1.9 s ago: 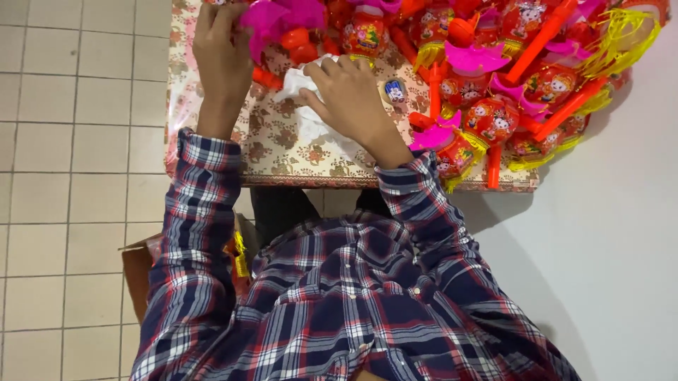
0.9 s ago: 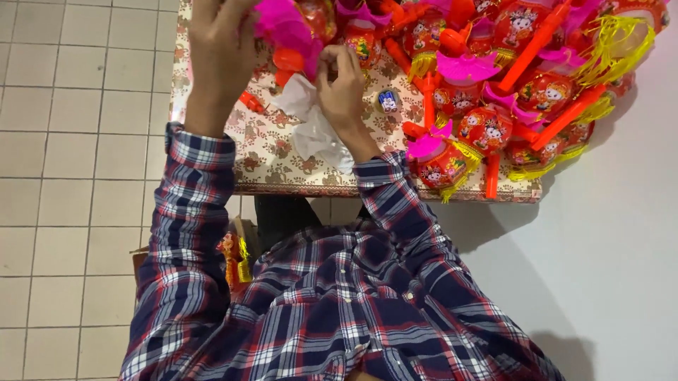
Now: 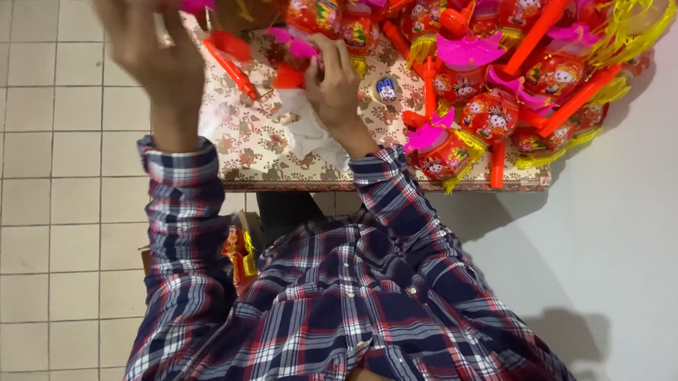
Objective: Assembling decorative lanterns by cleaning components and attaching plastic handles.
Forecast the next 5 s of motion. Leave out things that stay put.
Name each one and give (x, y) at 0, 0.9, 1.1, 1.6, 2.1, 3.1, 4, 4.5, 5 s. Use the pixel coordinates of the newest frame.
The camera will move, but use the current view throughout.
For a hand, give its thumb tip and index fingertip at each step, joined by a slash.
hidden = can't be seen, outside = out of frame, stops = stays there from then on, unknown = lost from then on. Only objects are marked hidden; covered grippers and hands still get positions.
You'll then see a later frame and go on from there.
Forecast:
red lantern with pink roof: (199, 6) (163, 42) (154, 50) (214, 107) (212, 99) stops
red plastic handle tube: hidden (305, 75) (318, 81) (330, 121) (322, 134) (341, 140) (339, 123) (344, 120) (345, 120)
right hand: (313, 56)/(310, 38) (299, 85)/(297, 59) (334, 101)/(323, 83) (338, 119)/(338, 129) (323, 136)/(326, 135) (347, 128)/(356, 143) (365, 109)/(353, 107) (372, 111)/(371, 100) (371, 112)/(371, 102)

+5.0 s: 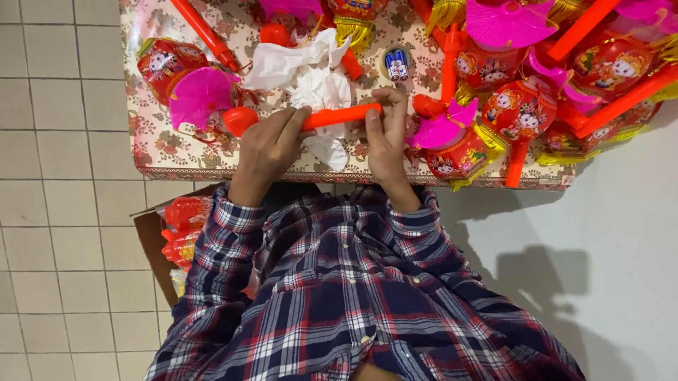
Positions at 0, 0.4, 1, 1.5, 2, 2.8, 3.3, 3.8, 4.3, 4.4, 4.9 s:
red plastic handle tube: (342, 115) (338, 118) (331, 119) (351, 105) (305, 122) (308, 127) (306, 125) (314, 123) (316, 123) stops
blue and white battery: (400, 65) (400, 65) (400, 65) (400, 65) (400, 65) (398, 61) (342, 112) (335, 124) (321, 130) (329, 120) hidden
blue and white battery: (393, 66) (393, 66) (393, 66) (393, 66) (393, 66) (390, 63) (334, 135) (336, 143) (327, 143) (336, 137) (330, 129)
left hand: (315, 125)/(308, 107) (306, 119)/(304, 101) (290, 119)/(295, 115) (289, 115)/(289, 112) (300, 131)/(313, 111) (329, 143)/(333, 109) (304, 144)/(320, 106) (315, 138)/(325, 105) (313, 139)/(324, 106) stops
right hand: (374, 111)/(375, 95) (361, 112)/(350, 108) (358, 126)/(346, 107) (378, 111)/(370, 97) (351, 119)/(354, 98) (398, 94)/(397, 64) (341, 125)/(340, 102) (339, 131)/(331, 114) (334, 132)/(323, 116) (343, 126)/(337, 105) (336, 126)/(355, 104)

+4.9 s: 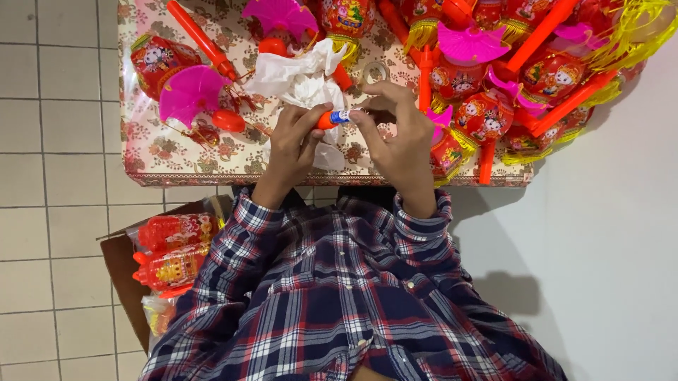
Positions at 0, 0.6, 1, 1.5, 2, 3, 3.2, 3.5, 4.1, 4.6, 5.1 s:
red plastic handle tube: (322, 122) (327, 127) (360, 123) (326, 134) (330, 136) (335, 150) (335, 151) (340, 120) (339, 112) (330, 117) (329, 127)
left hand: (320, 136)/(329, 104) (318, 131)/(312, 122) (288, 134)/(280, 116) (289, 134)/(282, 116) (306, 135)/(310, 119) (324, 154)/(330, 140) (324, 154)/(327, 142) (307, 131)/(305, 113) (306, 131)/(295, 107) (296, 136)/(287, 117) (298, 138)/(293, 118)
right hand: (352, 111)/(368, 91) (344, 120)/(331, 105) (380, 102)/(344, 99) (322, 113)/(304, 115) (312, 146)/(315, 120) (329, 154)/(329, 132) (327, 145)/(329, 125) (352, 124)/(357, 102) (376, 103)/(362, 98) (352, 111)/(345, 110) (336, 124)/(338, 122)

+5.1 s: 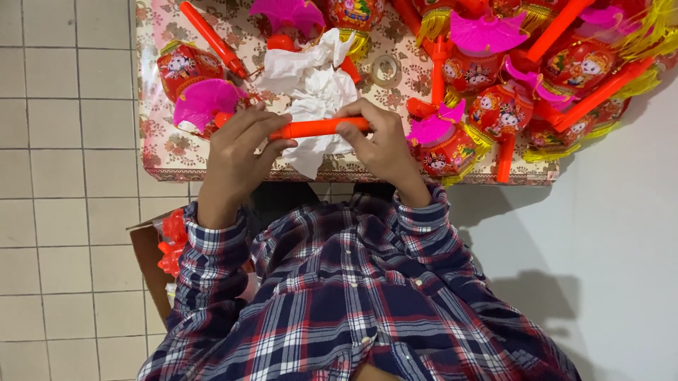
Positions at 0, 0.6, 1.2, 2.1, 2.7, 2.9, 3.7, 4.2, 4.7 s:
red lantern with pink roof: (198, 88) (198, 88) (253, 112) (254, 124) (274, 124) (279, 129) (295, 134) (270, 119) (208, 109)
red plastic handle tube: (329, 127) (323, 143) (343, 173) (352, 139) (344, 120) (349, 118) (362, 122) (347, 132) (340, 132)
left hand: (298, 138)/(292, 119) (307, 145)/(303, 127) (326, 174)/(324, 161) (252, 149)/(241, 87) (252, 122)/(280, 122) (254, 126)/(278, 128) (276, 128)/(288, 118) (283, 146)/(260, 96) (215, 132)/(182, 83)
right hand: (336, 124)/(340, 121) (339, 143)/(340, 160) (338, 158)/(330, 179) (352, 134)/(332, 118) (349, 121)/(330, 108) (367, 118)/(339, 125) (391, 112)/(354, 141) (355, 127)/(336, 119) (339, 130)/(322, 121)

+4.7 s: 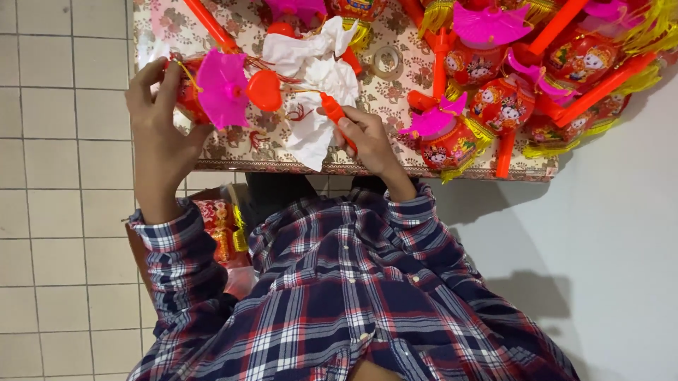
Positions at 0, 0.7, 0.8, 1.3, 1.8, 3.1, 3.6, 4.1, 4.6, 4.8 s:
red plastic handle tube: (341, 122) (341, 111) (342, 113) (336, 127) (339, 118) (343, 112) (330, 104) (339, 103) (336, 112) (331, 113)
left hand: (214, 119)/(180, 66) (194, 120)/(153, 68) (188, 120)/(139, 67) (331, 131)/(326, 108) (323, 122)/(315, 101) (321, 120)/(309, 101) (311, 115)/(302, 93) stops
right hand: (340, 119)/(322, 110) (338, 115)/(337, 94) (338, 116)/(337, 95) (339, 122)/(337, 136) (328, 123)/(331, 107) (351, 90)/(362, 84) (363, 91)/(354, 83) (355, 99)/(364, 82) (334, 114)/(339, 99) (332, 119)/(326, 95)

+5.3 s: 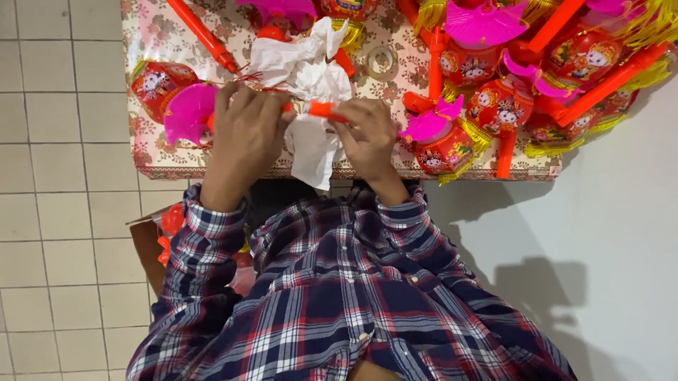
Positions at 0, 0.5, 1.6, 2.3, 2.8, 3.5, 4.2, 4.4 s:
red plastic handle tube: (334, 112) (318, 130) (298, 124) (301, 135) (315, 132) (316, 138) (312, 138) (316, 114)
blue and white battery: (303, 107) (317, 131) (377, 61) (375, 65) (376, 72) stops
left hand: (293, 111)/(282, 105) (327, 133)/(330, 104) (312, 129)/(296, 114) (316, 142)/(300, 127) (323, 136)/(310, 124) (322, 143)/(310, 132) (320, 145)/(300, 119) (303, 140)/(270, 96)
right hand: (333, 117)/(334, 110) (326, 133)/(327, 119) (378, 90)/(374, 74) (356, 81)/(362, 77) (372, 101)/(376, 100) (345, 145)/(350, 142) (312, 148)/(317, 130) (352, 117)/(347, 101)

